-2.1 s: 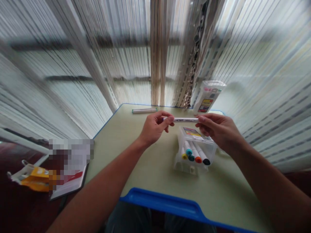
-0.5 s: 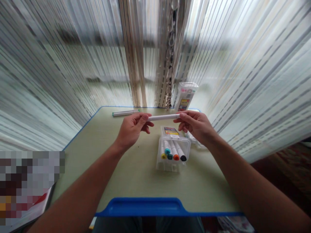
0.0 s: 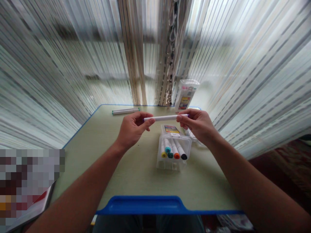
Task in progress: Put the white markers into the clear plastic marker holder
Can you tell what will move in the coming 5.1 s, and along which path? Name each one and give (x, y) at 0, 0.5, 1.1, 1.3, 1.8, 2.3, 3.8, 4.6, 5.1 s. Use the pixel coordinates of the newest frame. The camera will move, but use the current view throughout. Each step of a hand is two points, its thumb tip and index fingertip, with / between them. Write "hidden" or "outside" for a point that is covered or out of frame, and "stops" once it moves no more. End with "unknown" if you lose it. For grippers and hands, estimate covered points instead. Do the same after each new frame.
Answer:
left hand: (157, 120)/(153, 118) (148, 110)/(150, 113) (157, 121)/(152, 120) (156, 120)/(152, 121) (149, 113)/(150, 116) (154, 120)/(152, 119) (157, 120)/(153, 119) (149, 114)/(151, 115) (156, 120)/(154, 119)
right hand: (176, 117)/(177, 116) (182, 112)/(178, 111) (175, 118)/(178, 116) (176, 118)/(178, 117) (180, 114)/(178, 113) (177, 117)/(177, 116) (177, 118)/(177, 117) (182, 115)/(178, 114) (176, 118)/(178, 117)

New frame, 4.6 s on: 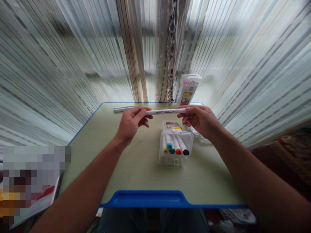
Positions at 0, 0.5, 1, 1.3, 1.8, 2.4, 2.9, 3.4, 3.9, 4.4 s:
left hand: (150, 110)/(152, 111) (157, 116)/(155, 115) (158, 116)/(155, 115) (155, 115)/(154, 113) (150, 113)/(153, 112) stops
right hand: (184, 111)/(180, 110) (178, 113)/(179, 113) (177, 115)/(180, 115) (178, 114)/(179, 113) (180, 111)/(178, 110) (185, 111)/(179, 109) (188, 111)/(179, 108) (187, 113)/(179, 108) (182, 115)/(179, 108) (179, 113)/(178, 107)

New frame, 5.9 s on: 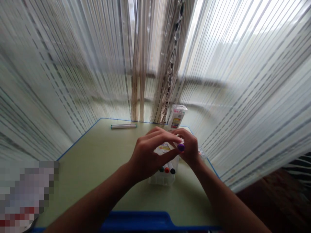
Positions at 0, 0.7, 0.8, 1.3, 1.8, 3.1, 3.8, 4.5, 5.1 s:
white marker with purple ends: (179, 144) (181, 145) (179, 143) (167, 132) (162, 139) (159, 136) (165, 131) (170, 140) (172, 140)
left hand: (181, 152)/(183, 143) (182, 152)/(185, 145) (179, 150)/(182, 143) (152, 134)/(151, 127) (154, 139)/(159, 135) (153, 139)/(158, 136) (155, 136)/(153, 130) (172, 149)/(171, 142) (173, 147)/(174, 138)
right hand: (170, 139)/(172, 139) (173, 138)/(174, 139) (172, 137)/(173, 138) (174, 138)/(176, 132) (166, 148)/(169, 142) (168, 144)/(169, 131) (176, 133)/(176, 130) (168, 141)/(167, 136) (168, 141)/(171, 138)

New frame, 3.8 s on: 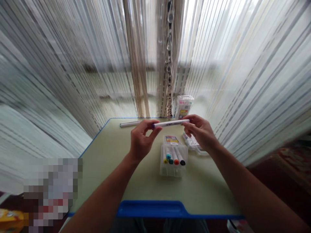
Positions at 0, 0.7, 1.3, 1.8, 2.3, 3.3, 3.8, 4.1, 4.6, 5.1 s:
white marker with purple ends: (171, 123) (176, 132) (178, 131) (176, 123) (185, 141) (193, 146) (193, 146) (192, 147) (190, 147) (189, 149)
left hand: (161, 129)/(159, 123) (179, 140)/(177, 132) (179, 138)/(180, 128) (162, 126)/(155, 120) (167, 143)/(163, 137) (170, 151)/(169, 142) (170, 150)/(170, 142) (169, 151)/(169, 142) (168, 151)/(167, 141) (170, 152)/(168, 144)
right hand: (182, 124)/(183, 121) (175, 133)/(174, 128) (175, 133)/(178, 130) (194, 130)/(195, 122) (211, 150)/(207, 138) (217, 155)/(215, 143) (217, 155)/(216, 144) (224, 148)/(215, 143) (220, 146)/(210, 146) (218, 150)/(212, 146)

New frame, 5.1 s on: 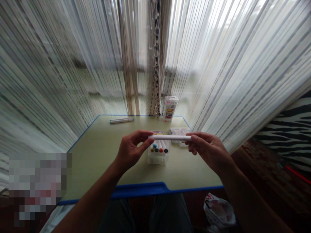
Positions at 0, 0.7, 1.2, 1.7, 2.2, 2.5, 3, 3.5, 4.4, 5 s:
white marker with purple ends: (171, 138) (171, 141) (171, 144) (169, 154) (174, 157) (167, 152) (162, 149) (160, 145) stops
left hand: (155, 141)/(154, 135) (153, 138)/(153, 142) (155, 143)/(154, 138) (151, 146)/(154, 141) (139, 136)/(139, 133) (142, 139)/(143, 136) (143, 140)/(145, 137) (144, 140)/(145, 137) (142, 138)/(144, 136) (121, 122)/(122, 120)
right hand: (190, 137)/(187, 136) (188, 145)/(187, 141) (187, 151)/(187, 146) (190, 171)/(187, 161) (190, 175)/(183, 164) (173, 163)/(164, 156) (168, 156)/(161, 154) (163, 151)/(159, 148) (173, 128)/(171, 128) (169, 123)/(166, 122)

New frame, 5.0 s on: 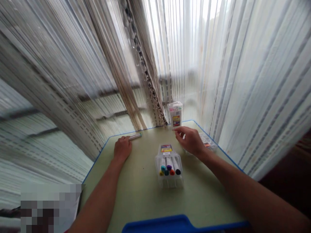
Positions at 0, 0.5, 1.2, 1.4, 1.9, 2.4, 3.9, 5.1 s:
white marker with teal ends: (132, 138) (142, 145) (159, 139) (163, 138) stops
left hand: (130, 141)/(130, 137) (141, 143)/(141, 144) (156, 143)/(155, 140) (158, 144)/(157, 139) (151, 138)/(155, 136) (155, 140)/(156, 138) (152, 137)/(153, 136) (151, 137)/(153, 136)
right hand: (177, 133)/(174, 132) (176, 134)/(172, 134) (168, 136)/(167, 134) (167, 138)/(167, 137) (175, 131)/(173, 132) (170, 136)/(171, 133) (172, 131)/(171, 132) (172, 133)/(172, 132)

